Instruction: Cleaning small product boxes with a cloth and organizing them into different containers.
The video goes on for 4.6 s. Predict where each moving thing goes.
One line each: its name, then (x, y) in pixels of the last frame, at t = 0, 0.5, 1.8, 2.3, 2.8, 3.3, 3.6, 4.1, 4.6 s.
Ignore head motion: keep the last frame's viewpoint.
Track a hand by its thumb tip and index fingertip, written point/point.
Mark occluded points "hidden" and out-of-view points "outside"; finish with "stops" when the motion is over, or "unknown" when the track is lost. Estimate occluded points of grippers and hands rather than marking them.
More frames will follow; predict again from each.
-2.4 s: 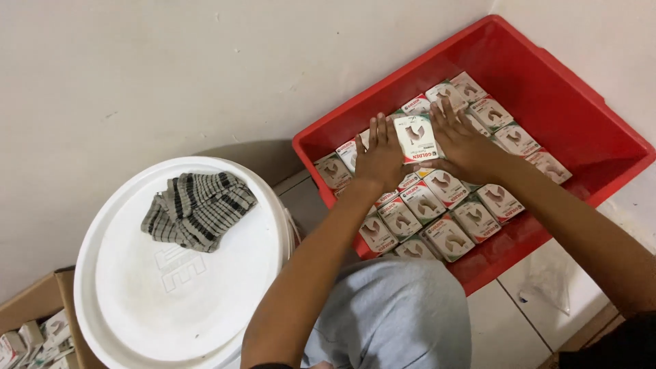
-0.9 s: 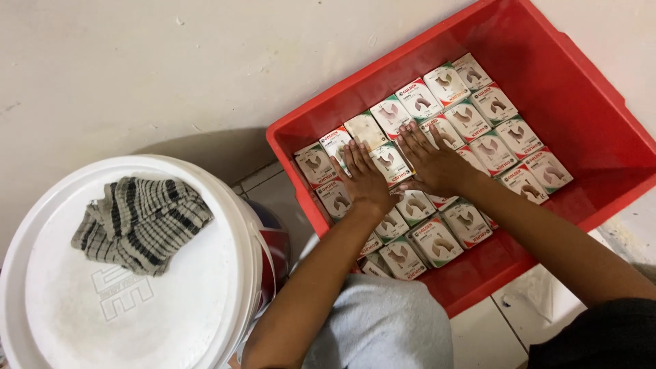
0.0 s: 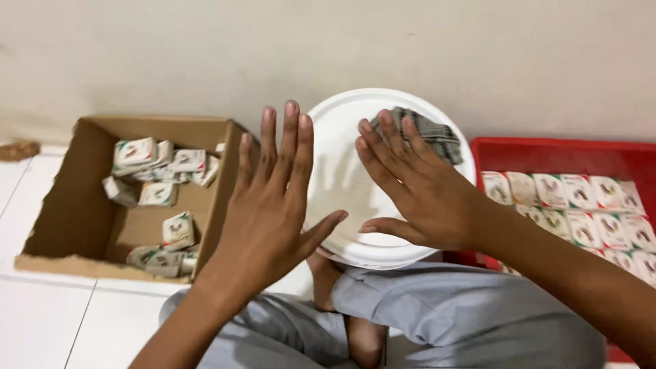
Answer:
white product box with orange and green corners: (158, 194) (158, 194) (158, 194) (153, 190) (157, 195) (153, 199) (139, 194) (128, 135) (353, 146)
left hand: (349, 209)/(306, 120) (129, 219)/(65, 158) (162, 211)/(131, 187) (165, 202)/(122, 181) (163, 206)/(131, 191) (163, 213)/(128, 181) (155, 206)/(114, 173) (143, 162)/(84, 115) (353, 184)/(321, 113)
right hand: (359, 230)/(358, 145) (144, 214)/(106, 169) (176, 199)/(167, 181) (167, 203)/(137, 176) (166, 208)/(143, 178) (162, 214)/(144, 180) (148, 208)/(133, 176) (134, 163)/(115, 109) (361, 181)/(365, 119)

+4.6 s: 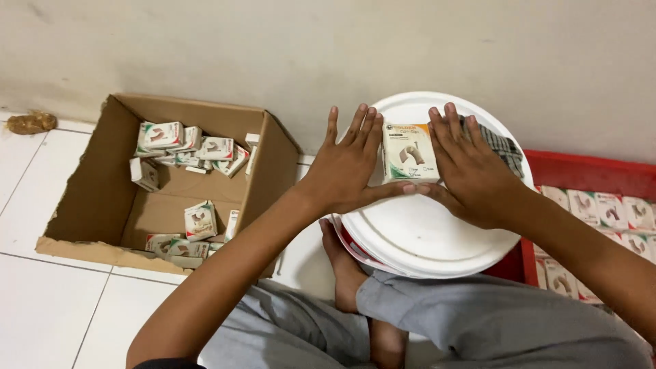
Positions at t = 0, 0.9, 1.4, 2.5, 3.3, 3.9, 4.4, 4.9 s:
white product box with orange and green corners: (410, 153) (435, 178) (433, 178) (432, 175) (429, 176) (428, 177) (432, 177) (436, 177)
gray striped knit cloth: (490, 149) (460, 132) (452, 151) (439, 190) (448, 183) (460, 184) (465, 173) (493, 144)
left hand: (411, 193)/(378, 115) (440, 220)/(431, 145) (440, 220)/(426, 140) (404, 212)/(419, 132) (416, 219)/(420, 135) (412, 213)/(413, 139) (432, 219)/(417, 140) (442, 221)/(420, 142)
right hand: (418, 190)/(428, 126) (488, 142)/(490, 119) (466, 166)/(463, 142) (441, 220)/(422, 191) (437, 209)/(421, 181) (438, 215)/(417, 192) (432, 202)/(418, 173) (461, 158)/(456, 135)

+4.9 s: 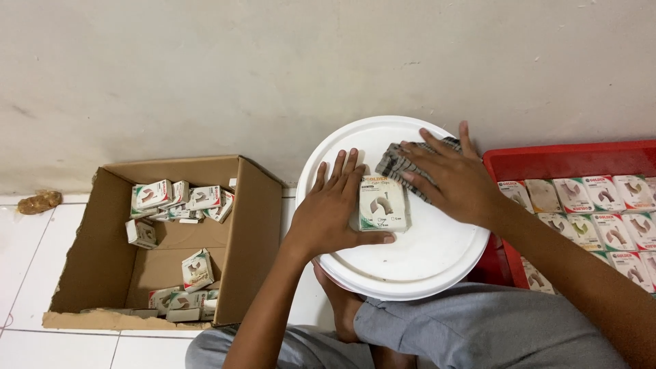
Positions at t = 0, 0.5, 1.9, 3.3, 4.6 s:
gray striped knit cloth: (418, 166) (432, 169) (432, 169) (432, 169) (392, 187)
left hand: (393, 245)/(365, 170) (392, 246)/(362, 172) (359, 231)/(372, 154) (378, 249)/(356, 184) (386, 252)/(370, 168)
right hand: (405, 179)/(400, 156) (393, 218)/(384, 165) (411, 217)/(394, 162) (387, 252)/(393, 191) (391, 203)/(383, 180)

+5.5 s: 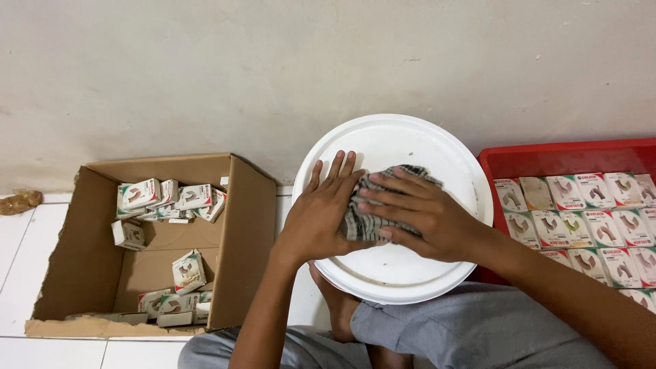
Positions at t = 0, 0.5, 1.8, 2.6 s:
gray striped knit cloth: (387, 205) (389, 206) (392, 206) (413, 162)
left hand: (374, 249)/(365, 172) (362, 242)/(358, 171) (359, 242)/(359, 165) (386, 251)/(359, 175)
right hand: (381, 231)/(361, 211) (381, 246)/(358, 227) (380, 244)/(357, 222) (401, 173)/(393, 154)

